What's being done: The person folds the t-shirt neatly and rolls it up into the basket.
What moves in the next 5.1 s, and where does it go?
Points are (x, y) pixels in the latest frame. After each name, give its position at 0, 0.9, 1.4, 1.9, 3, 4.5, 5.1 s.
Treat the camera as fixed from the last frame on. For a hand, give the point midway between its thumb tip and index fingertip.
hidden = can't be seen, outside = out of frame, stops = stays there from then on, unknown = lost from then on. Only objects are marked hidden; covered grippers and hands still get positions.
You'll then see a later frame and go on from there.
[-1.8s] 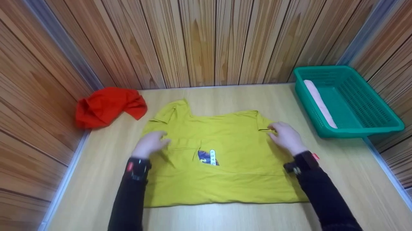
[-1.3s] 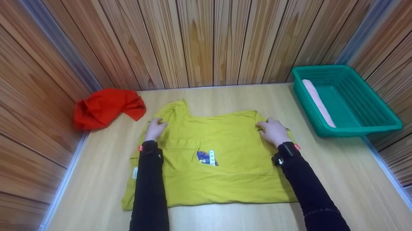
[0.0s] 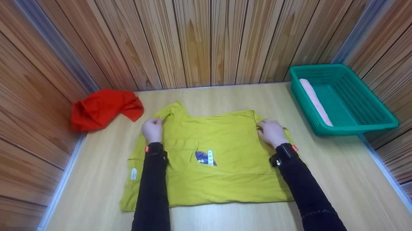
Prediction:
mustard yellow t-shirt: (214, 159) (214, 158) (214, 159) (215, 160) (216, 167) (217, 171) (217, 170)
left hand: (164, 121) (161, 130) (164, 129) (155, 118) (152, 146) (149, 166) (145, 162)
right hand: (261, 128) (272, 123) (272, 131) (281, 122) (291, 135) (298, 158) (299, 157)

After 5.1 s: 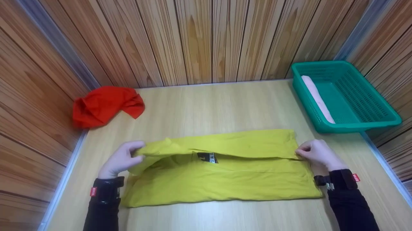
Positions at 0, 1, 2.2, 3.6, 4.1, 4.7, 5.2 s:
left hand: (146, 158) (149, 171) (181, 178) (143, 156) (139, 136) (145, 139) (146, 143)
right hand: (300, 154) (300, 157) (300, 156) (295, 145) (298, 145) (297, 147) (296, 148)

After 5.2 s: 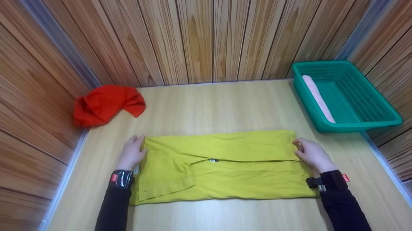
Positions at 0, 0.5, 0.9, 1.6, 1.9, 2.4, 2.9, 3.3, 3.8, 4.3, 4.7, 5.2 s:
mustard yellow t-shirt: (218, 167) (218, 167) (218, 167) (218, 167) (218, 167) (218, 167) (218, 167) (218, 167) (217, 167) (217, 163) (218, 157) (223, 149)
left hand: (147, 142) (159, 148) (159, 150) (160, 153) (165, 165) (163, 171) (167, 175) (172, 181) (177, 185) (182, 175) (189, 162) (199, 142)
right hand: (297, 147) (284, 142) (283, 144) (283, 143) (276, 145) (276, 147) (275, 146) (268, 146) stops

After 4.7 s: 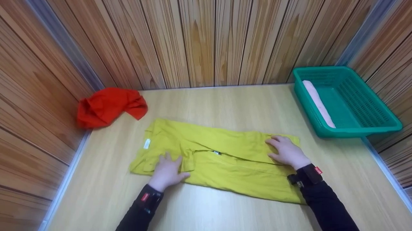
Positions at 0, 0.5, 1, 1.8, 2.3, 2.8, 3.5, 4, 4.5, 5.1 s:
mustard yellow t-shirt: (218, 160) (224, 153) (226, 150) (227, 149) (226, 149) (226, 149) (221, 151) (215, 152) stops
left hand: (189, 165) (199, 145) (202, 140) (211, 138) (209, 136) (210, 141) (208, 137) (206, 133) (208, 129) (215, 131)
right hand: (271, 148) (270, 149) (266, 150) (260, 154) (252, 155) (259, 163) (245, 176) (224, 182) (220, 183) (220, 183)

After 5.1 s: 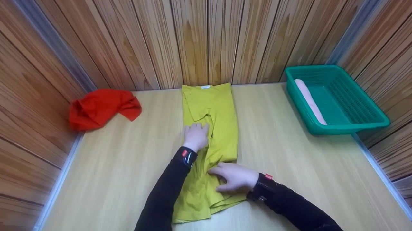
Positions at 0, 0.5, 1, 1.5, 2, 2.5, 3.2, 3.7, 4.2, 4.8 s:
left hand: (210, 130) (216, 133) (216, 131) (211, 147) (208, 188) (210, 208) (215, 210) (203, 206) (197, 199) (188, 203)
right hand: (216, 182) (220, 185) (229, 188) (232, 196) (236, 195) (234, 203) (228, 208) (231, 205) (232, 199) (235, 199)

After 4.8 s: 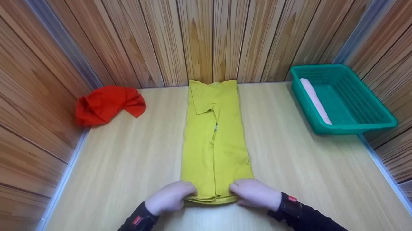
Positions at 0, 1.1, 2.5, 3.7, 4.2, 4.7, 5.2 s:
left hand: (190, 199) (187, 200) (183, 177) (195, 180) (193, 181) (194, 180) (193, 184)
right hand: (238, 197) (252, 193) (255, 178) (234, 184) (233, 181) (236, 182) (239, 180)

